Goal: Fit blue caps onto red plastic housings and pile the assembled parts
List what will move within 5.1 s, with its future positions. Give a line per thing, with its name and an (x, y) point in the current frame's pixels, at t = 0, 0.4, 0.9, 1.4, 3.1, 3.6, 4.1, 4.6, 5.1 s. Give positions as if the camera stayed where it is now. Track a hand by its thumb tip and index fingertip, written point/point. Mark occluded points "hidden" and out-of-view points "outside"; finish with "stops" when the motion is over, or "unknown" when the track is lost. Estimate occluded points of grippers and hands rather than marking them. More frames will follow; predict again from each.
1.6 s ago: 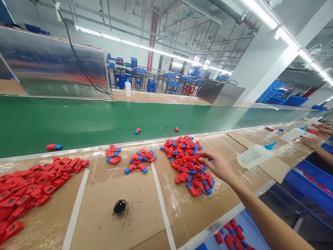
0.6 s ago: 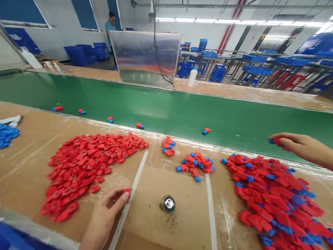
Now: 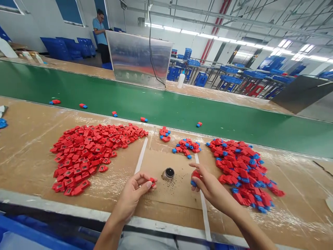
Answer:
red housing with blue cap: (196, 177) (185, 170) (178, 173) (176, 173) (260, 154) hidden hidden hidden hidden
small red plastic housing: (152, 183) (161, 191) (161, 193) (162, 195) hidden hidden hidden hidden hidden
red housing with blue cap: (199, 124) (199, 124) (199, 124) (199, 124) (199, 124) (228, 119) (211, 138) (178, 172) (174, 171)
small red plastic housing: hidden hidden hidden hidden hidden hidden (139, 172) (161, 189) (166, 194)
left hand: (153, 182)/(150, 182) (164, 194)/(164, 188) (165, 200)/(162, 192) (165, 201)/(164, 194) unknown
right hand: (194, 175)/(189, 167) (185, 172)/(177, 166) (178, 175)/(175, 171) (176, 176)/(174, 172) (255, 156)/(253, 156) (226, 124)/(227, 123) unknown

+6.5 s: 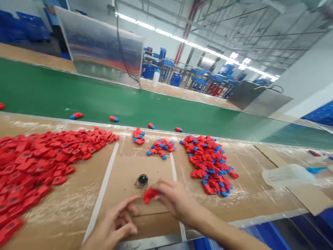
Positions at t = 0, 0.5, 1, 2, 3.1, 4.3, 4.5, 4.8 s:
red housing with blue cap: (152, 193) (204, 136) hidden hidden hidden hidden hidden hidden
red housing with blue cap: (178, 129) (178, 129) (184, 128) (151, 181) (143, 203) (201, 143) (203, 136) hidden
right hand: (161, 189)/(153, 186) (202, 140)/(200, 140) (184, 129)/(185, 129) (154, 183)/(150, 180) (144, 208)/(139, 201) (200, 146)/(197, 143) (203, 138)/(202, 137) (195, 128)/(197, 129)

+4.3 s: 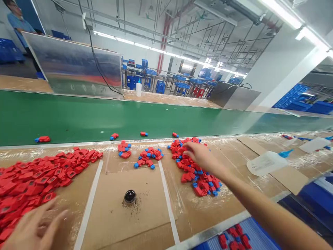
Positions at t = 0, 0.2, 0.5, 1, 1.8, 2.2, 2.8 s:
red housing with blue cap: (184, 149) (187, 141) hidden hidden hidden hidden hidden
red housing with blue cap: (175, 135) (175, 135) (175, 135) (180, 131) (136, 201) (136, 202) (126, 226)
small red plastic housing: hidden hidden hidden (67, 212) (108, 237) (100, 243) (121, 233)
right hand: (184, 152)/(181, 150) (188, 143)/(187, 141) (181, 134)/(182, 134) (179, 133)/(179, 134) (139, 202)/(134, 197) (140, 202)/(134, 199) (133, 227)/(125, 220)

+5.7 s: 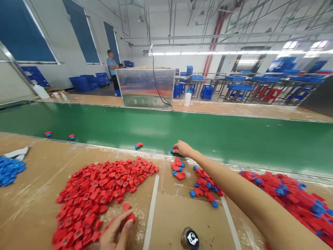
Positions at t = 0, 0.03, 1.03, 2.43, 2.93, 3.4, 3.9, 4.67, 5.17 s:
red housing with blue cap: (175, 151) (175, 151) outside outside outside outside hidden hidden hidden
small red plastic housing: (132, 220) (132, 220) outside outside outside outside hidden hidden hidden
red housing with blue cap: (139, 146) (139, 146) (139, 146) (139, 146) (139, 146) (139, 146) (180, 151) (197, 200) outside
small red plastic housing: (126, 207) (126, 207) (126, 207) (126, 207) (126, 207) (126, 207) (139, 217) outside outside
right hand: (173, 151)/(173, 148) (173, 151)/(173, 148) (235, 245)/(224, 231) outside outside outside (184, 149)/(184, 147) unknown

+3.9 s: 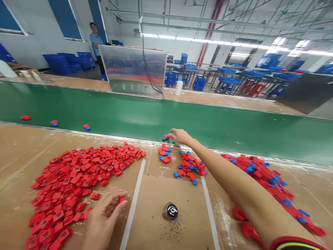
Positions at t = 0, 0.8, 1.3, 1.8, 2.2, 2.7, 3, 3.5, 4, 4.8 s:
red housing with blue cap: (166, 138) (177, 181) outside (178, 246) (177, 244) outside outside (219, 220) (223, 218) (228, 216)
small red plastic housing: (122, 199) (134, 240) (143, 249) (160, 243) (166, 245) (167, 249) outside (211, 211) hidden hidden
red housing with blue cap: hidden hidden hidden hidden hidden hidden hidden hidden (192, 176) (188, 216)
small red plastic housing: (95, 197) (95, 197) (95, 197) (95, 197) (95, 197) (95, 197) (95, 197) (95, 197) (106, 199) (136, 222)
left hand: (124, 200)/(123, 195) outside/(141, 230) outside/(150, 231) outside/(163, 236) outside/(169, 242) outside/(171, 247) outside (132, 228)/(132, 208) (106, 202)/(106, 201) (143, 231)/(148, 221)

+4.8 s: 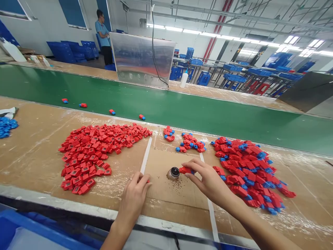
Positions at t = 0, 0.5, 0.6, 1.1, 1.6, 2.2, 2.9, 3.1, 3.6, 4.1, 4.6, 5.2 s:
red housing with blue cap: (186, 170) (181, 171) (184, 170) (176, 188) (174, 196) hidden hidden hidden hidden hidden hidden hidden
small red plastic housing: (145, 176) (166, 187) (168, 188) (170, 191) (168, 196) hidden hidden hidden hidden hidden hidden hidden
red housing with blue cap: hidden hidden hidden hidden hidden hidden (193, 157) (188, 169) (181, 171) (183, 170) (173, 189) (170, 196)
small red plastic housing: hidden hidden hidden hidden hidden (109, 170) (145, 175) (151, 180) (156, 185) (163, 187) (166, 192) (166, 196)
left hand: (149, 182)/(153, 177) (168, 192)/(169, 182) (170, 193)/(170, 182) (171, 195)/(174, 184) (171, 199)/(176, 194) (110, 171)/(108, 168) (148, 177)/(150, 171) (151, 180)/(156, 176) (158, 188)/(161, 179) (166, 192)/(165, 179) (170, 199)/(171, 186) (168, 202)/(172, 198)
right hand: (187, 172)/(181, 167) (183, 171)/(178, 169) (184, 173)/(179, 168) (178, 191)/(172, 184) (176, 197)/(169, 194) (211, 152)/(208, 148) (191, 158)/(190, 155) (190, 171)/(184, 168) (182, 173)/(178, 172) (183, 173)/(179, 171) (174, 192)/(168, 188) (173, 199)/(167, 198)

